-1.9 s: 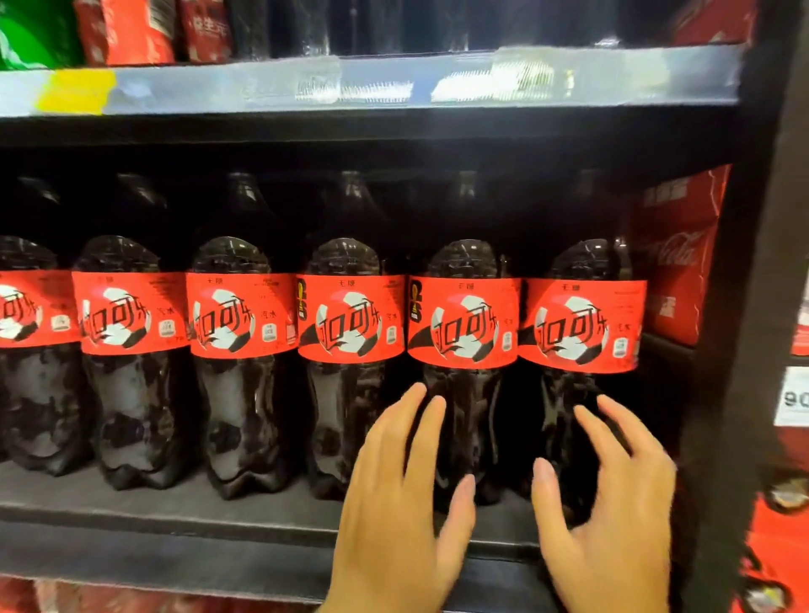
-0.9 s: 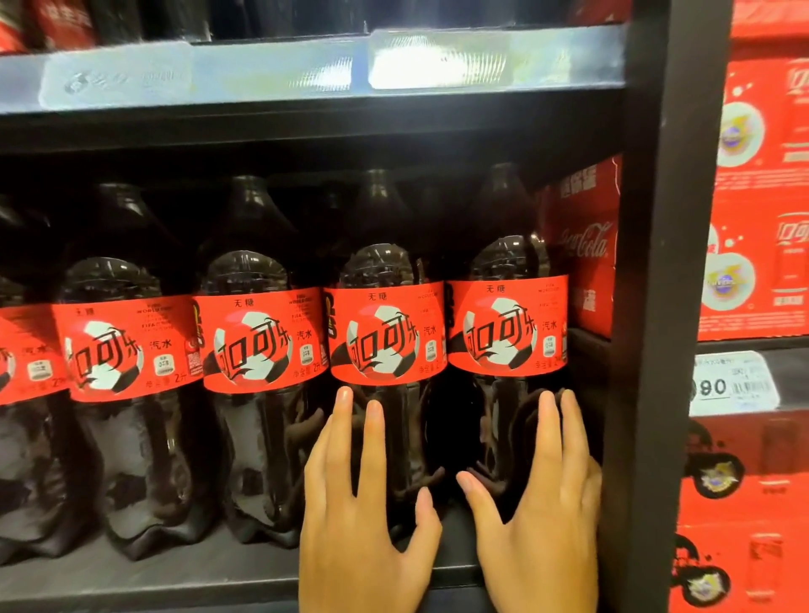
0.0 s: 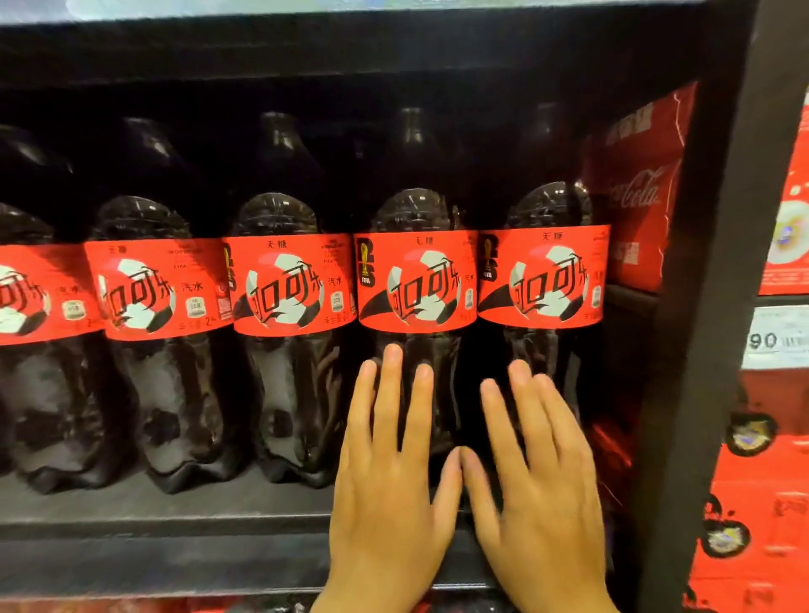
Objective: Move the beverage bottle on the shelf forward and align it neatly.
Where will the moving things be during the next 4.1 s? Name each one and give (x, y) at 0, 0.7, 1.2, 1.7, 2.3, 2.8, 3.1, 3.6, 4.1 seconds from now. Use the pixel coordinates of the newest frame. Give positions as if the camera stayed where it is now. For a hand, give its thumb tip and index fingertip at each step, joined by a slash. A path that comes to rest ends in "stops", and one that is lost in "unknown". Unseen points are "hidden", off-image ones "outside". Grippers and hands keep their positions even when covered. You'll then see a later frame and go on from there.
left hand: (460, 449)/(419, 364) (449, 459)/(423, 368) (473, 100)/(467, 134) outside outside outside outside outside outside
right hand: (471, 443)/(499, 377) (475, 449)/(468, 380) (468, 99)/(455, 136) outside outside outside outside outside outside

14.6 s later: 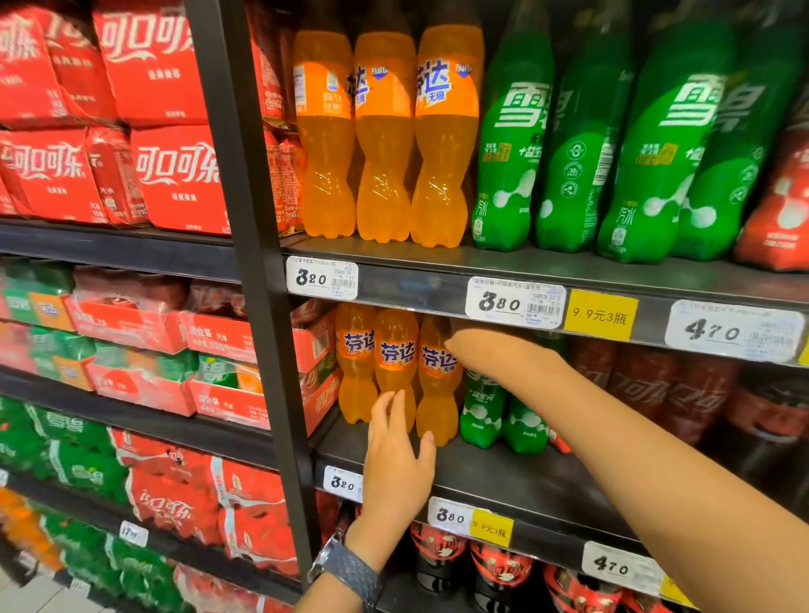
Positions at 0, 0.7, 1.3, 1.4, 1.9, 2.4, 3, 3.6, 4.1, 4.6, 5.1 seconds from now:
orange Fanta bottle: (325, 126) (325, 126) (325, 126) (325, 126) (325, 126) (325, 126) (323, 152) (329, 134) (332, 134) (334, 120) (358, 142)
orange Fanta bottle: (445, 126) (445, 126) (445, 126) (445, 126) (445, 126) (445, 126) (440, 149) (441, 154) stops
left hand: (431, 429)/(404, 386) (393, 376)/(382, 348) (390, 387)/(371, 364) (397, 371)/(391, 363) (382, 214)/(387, 211) (352, 116)/(318, 64) (322, 19)/(310, 31) (323, 16)/(308, 17) outside outside (384, 12)/outside
right hand: (482, 299)/(459, 311) (444, 431)/(434, 415) (421, 435)/(420, 427) (426, 399)/(432, 403) (434, 242)/(435, 242) (399, 141)/(394, 116) (402, 22)/outside (370, 8)/outside outside outside (433, 6)/outside

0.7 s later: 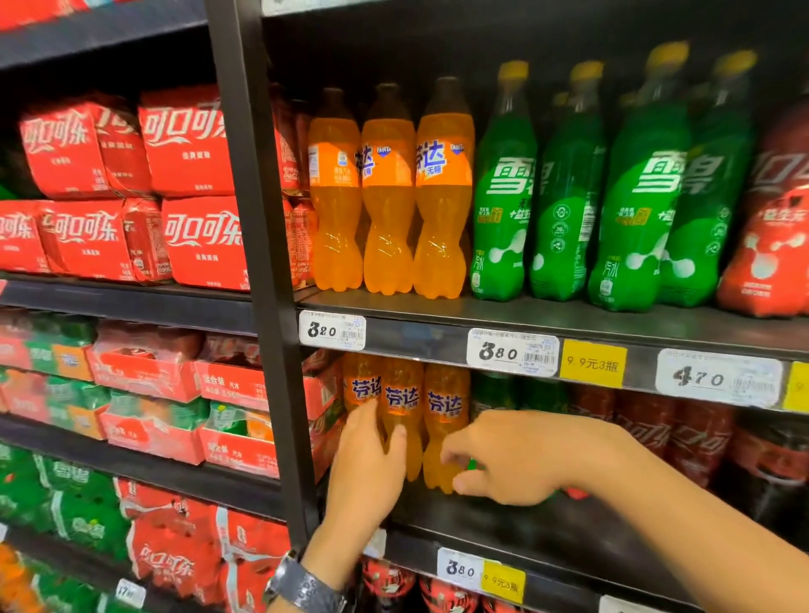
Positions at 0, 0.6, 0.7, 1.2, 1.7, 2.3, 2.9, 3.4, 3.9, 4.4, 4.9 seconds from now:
orange Fanta bottle: (336, 196) (336, 196) (336, 196) (336, 196) (336, 196) (333, 214) (339, 200) (342, 201) (345, 191) (368, 213) (368, 213)
orange Fanta bottle: (442, 195) (442, 195) (442, 195) (442, 195) (442, 195) (439, 211) (440, 213) (444, 213) (442, 216) (443, 216) (445, 206)
left hand: (399, 422)/(389, 394) (397, 433)/(378, 410) (404, 418)/(398, 409) (388, 273)/(392, 271) (360, 187)/(331, 145) (335, 108)/(324, 118) (335, 105)/(323, 108) (332, 86)/(343, 74) (368, 76)/(357, 81) (387, 101)/(390, 83) (493, 79)/(496, 28)
right hand: (451, 479)/(441, 463) (428, 483)/(427, 475) (432, 447)/(438, 451) (436, 299)/(437, 298) (403, 210)/(398, 188) (404, 112)/(381, 72) (375, 99)/(379, 61) (378, 76)/(375, 56) (409, 77)/(419, 57) (430, 96)/(414, 71) (473, 227)/(472, 209)

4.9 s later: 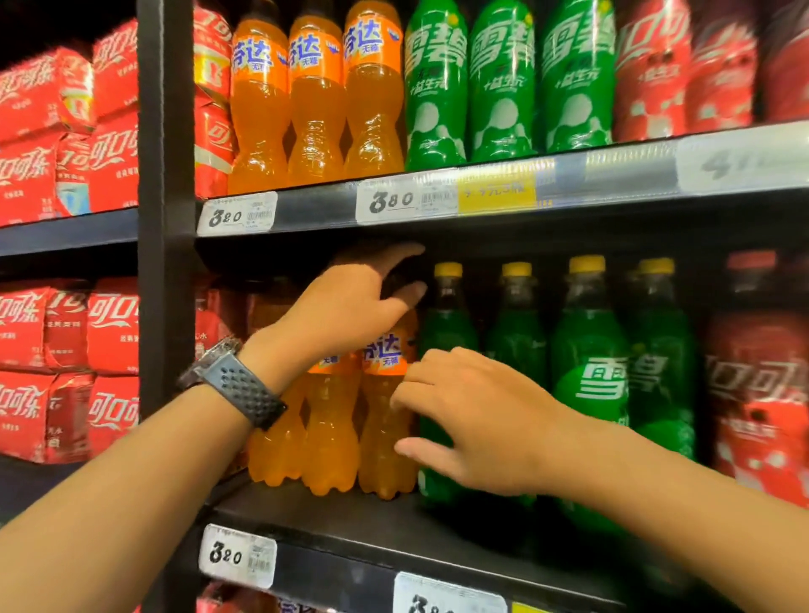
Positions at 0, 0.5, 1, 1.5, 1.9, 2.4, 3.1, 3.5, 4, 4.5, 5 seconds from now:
green Sprite bottle: (447, 360) (453, 389) (452, 387) (449, 387) (448, 387) (449, 397) stops
green Sprite bottle: (518, 354) (518, 354) (518, 354) (518, 354) (518, 354) (523, 390) (515, 390) (514, 391) (510, 390) (515, 401) (515, 401)
green Sprite bottle: (590, 386) (590, 386) (605, 400) (605, 397) (598, 393) (594, 391) (592, 392) (588, 391) (583, 393) stops
green Sprite bottle: (661, 379) (661, 379) (661, 379) (661, 379) (661, 379) (661, 379) (661, 379) (661, 379) (665, 394) (670, 397) (663, 396)
left hand: (422, 281)/(424, 237) (460, 283)/(450, 264) (462, 274)/(460, 258) (470, 272)/(474, 265) (477, 274)/(483, 259) (505, 270)/(517, 262) (519, 269)/(506, 282) (518, 265)/(499, 284) (525, 263)/(528, 248) (577, 266)/(583, 246) (591, 270)/(573, 282)
right hand: (395, 446)/(401, 414) (568, 348)/(542, 308) (584, 275)/(571, 255) (581, 271)/(571, 269) (580, 273)/(567, 267) (574, 274)/(569, 270) (579, 268)/(569, 269) (571, 263)/(583, 276) (619, 260)/(631, 267) (650, 268)/(628, 262) (634, 275)/(622, 263)

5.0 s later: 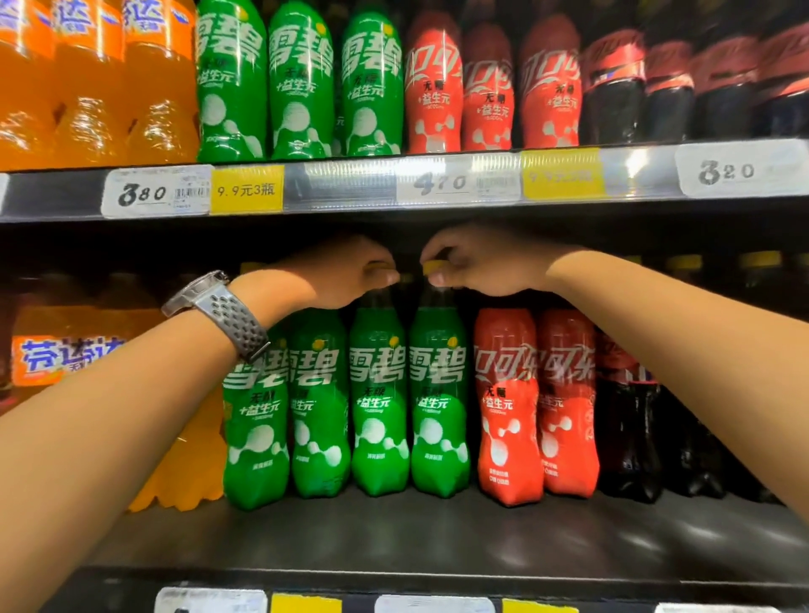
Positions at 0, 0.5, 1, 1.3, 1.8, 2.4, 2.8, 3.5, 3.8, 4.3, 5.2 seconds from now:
green Sprite bottle: (439, 383) (450, 407) stops
small yellow-capped cola bottle: (691, 411) (691, 411) (691, 411) (691, 411) (691, 411) (699, 377) (704, 380) (700, 380) (701, 380) (693, 380) (689, 379)
left hand: (396, 272)/(386, 282) (420, 273)/(425, 268) (510, 269)/(513, 259) (508, 272)/(505, 273) (549, 266)/(545, 251) (630, 264)/(631, 251) (635, 265)/(619, 265) (670, 262)/(675, 254) (714, 266)/(678, 263) (694, 264)/(679, 255) (770, 264)/(752, 260)
right hand: (427, 277)/(423, 266) (470, 246)/(482, 265) (547, 266)/(548, 263) (558, 261)/(549, 266) (589, 249)/(575, 255) (666, 260)/(662, 258) (675, 258)/(661, 254) (680, 260)/(681, 264) (728, 255)/(752, 270) (749, 259)/(726, 251) outside/(786, 251)

